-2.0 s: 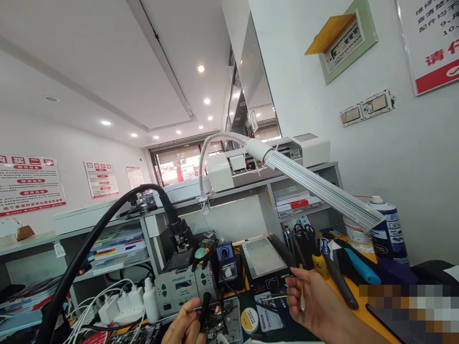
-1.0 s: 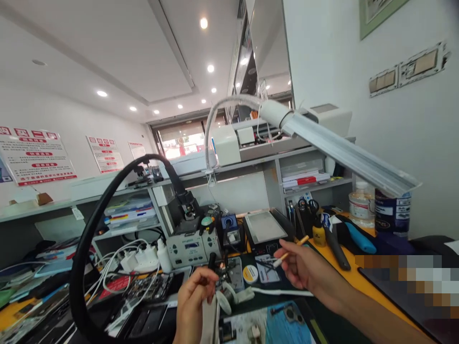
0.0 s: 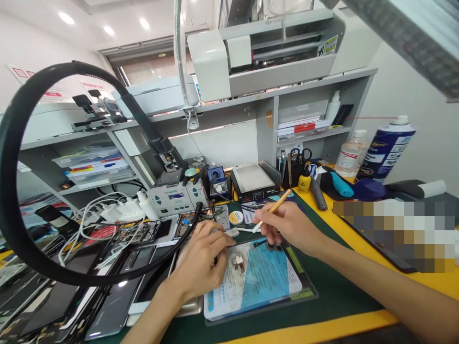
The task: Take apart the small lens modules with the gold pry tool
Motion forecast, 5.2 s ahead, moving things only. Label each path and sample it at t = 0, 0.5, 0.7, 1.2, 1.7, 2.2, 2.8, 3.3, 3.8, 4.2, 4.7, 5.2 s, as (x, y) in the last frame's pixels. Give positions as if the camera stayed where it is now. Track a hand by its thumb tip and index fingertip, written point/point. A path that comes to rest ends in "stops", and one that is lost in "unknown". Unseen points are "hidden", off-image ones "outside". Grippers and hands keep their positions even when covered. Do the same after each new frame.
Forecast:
gold pry tool: (272, 211) (269, 214) (269, 214) (269, 217) (269, 217) (268, 218) (270, 218) (269, 217) (261, 253) (250, 262) (254, 263) (256, 269)
left hand: (223, 248)/(237, 247) (231, 249)/(237, 247) (230, 248)/(236, 249) (227, 248)/(236, 234) (212, 239)/(214, 229) (213, 239)/(211, 236) (205, 242)/(214, 237) (220, 255)/(222, 262) (222, 253)/(223, 263) (221, 254)/(223, 265) (220, 257)/(221, 266) (206, 238)/(213, 231)
right hand: (253, 212)/(256, 227) (249, 216)/(255, 228) (249, 216)/(255, 229) (249, 220)/(254, 231) (249, 222)/(254, 233) (250, 220)/(255, 234) (250, 220)/(254, 233) (250, 219)/(253, 232) (243, 252)/(234, 244) (241, 255)/(231, 255) (248, 258)/(236, 258) (251, 265)/(238, 265)

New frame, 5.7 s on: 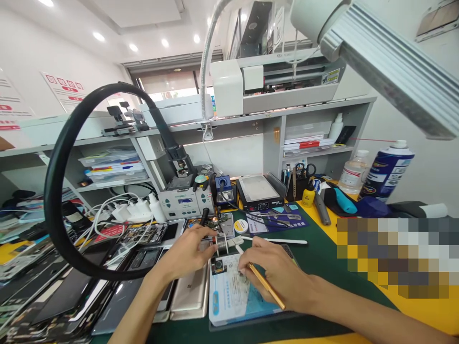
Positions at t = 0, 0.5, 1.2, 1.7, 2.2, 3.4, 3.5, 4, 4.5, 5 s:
gold pry tool: (263, 281) (264, 283) (265, 284) (266, 283) (266, 275) (266, 263) (264, 267) (266, 268) (259, 276) (265, 273)
left hand: (216, 245)/(218, 237) (217, 249)/(218, 237) (216, 244)/(220, 235) (219, 248)/(225, 239) (233, 264)/(235, 272) (236, 263)/(236, 276) stops
right hand: (253, 272)/(243, 273) (248, 271)/(242, 274) (249, 272)/(244, 276) (249, 272)/(244, 276) (250, 263)/(245, 267) (254, 259)/(247, 257) (252, 262)/(245, 261) (253, 262)/(247, 261) (245, 266)/(241, 268) (252, 261)/(248, 265)

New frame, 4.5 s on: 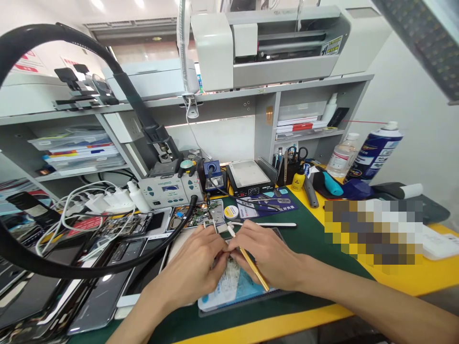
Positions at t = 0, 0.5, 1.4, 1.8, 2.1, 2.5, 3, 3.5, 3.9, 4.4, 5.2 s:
gold pry tool: (250, 262) (256, 258) (258, 253) (259, 251) (257, 248) (255, 252) (254, 254) (257, 252) (268, 206) (259, 220) (259, 223)
left hand: (226, 251)/(223, 263) (225, 252)/(225, 264) (224, 253)/(225, 265) (223, 253)/(224, 264) (213, 251)/(223, 252) (205, 235)/(211, 234) (198, 233)/(204, 234) (212, 243)/(215, 246) (222, 252)/(227, 257) (226, 252)/(230, 258) (227, 249)/(233, 253)
right hand: (235, 252)/(231, 255) (243, 247)/(239, 252) (242, 249)/(237, 250) (246, 247)/(240, 248) (247, 259)/(238, 246) (243, 263)/(237, 251) (241, 266)/(236, 250) (243, 260)/(238, 249) (254, 208)/(247, 219) (241, 226)/(250, 236) (243, 228)/(248, 245)

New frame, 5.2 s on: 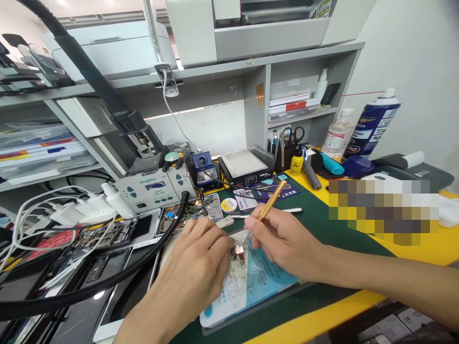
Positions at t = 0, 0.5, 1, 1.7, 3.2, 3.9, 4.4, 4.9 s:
gold pry tool: (265, 210) (263, 214) (262, 217) (260, 219) (260, 220) (259, 219) stops
right hand: (246, 219)/(254, 239) (245, 222)/(255, 242) (244, 226)/(253, 248) (244, 229)/(254, 251) (243, 229)/(250, 250) (243, 227)/(251, 250) (243, 226)/(253, 248) (243, 226)/(253, 246)

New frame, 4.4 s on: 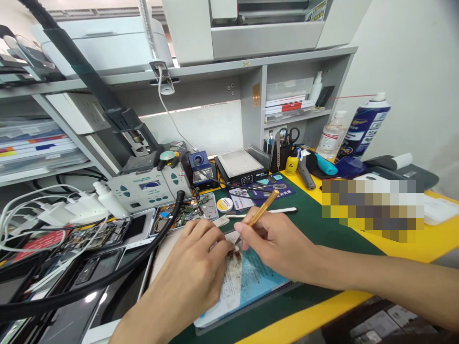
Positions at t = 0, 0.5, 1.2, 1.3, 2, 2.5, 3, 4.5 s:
left hand: (225, 250)/(235, 254) (223, 250)/(234, 254) (224, 251)/(235, 255) (224, 251)/(235, 254) (221, 249)/(231, 255) (222, 247)/(228, 253) (220, 247)/(227, 256) (217, 244)/(226, 254)

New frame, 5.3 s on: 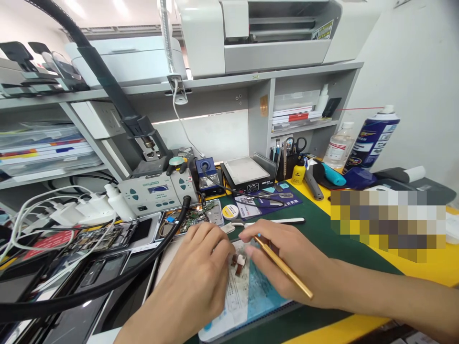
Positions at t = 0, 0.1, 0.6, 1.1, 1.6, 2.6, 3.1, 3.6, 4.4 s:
gold pry tool: (278, 263) (276, 266) (275, 278) (277, 268) (270, 266) (264, 268) (270, 264) (273, 266) (275, 276)
left hand: (224, 256)/(232, 266) (225, 255)/(232, 265) (225, 253)/(234, 262) (225, 252)/(236, 258) (225, 249)/(235, 253) (222, 246)/(232, 254) (217, 242)/(227, 248) (221, 244)/(230, 250) (224, 247)/(233, 253)
right hand: (252, 252)/(241, 242) (251, 268)/(240, 248) (247, 264)/(242, 260) (249, 253)/(243, 245) (245, 249)/(242, 248) (242, 249)/(244, 252) (246, 254)/(244, 246) (249, 254)/(246, 249) (255, 263)/(246, 257)

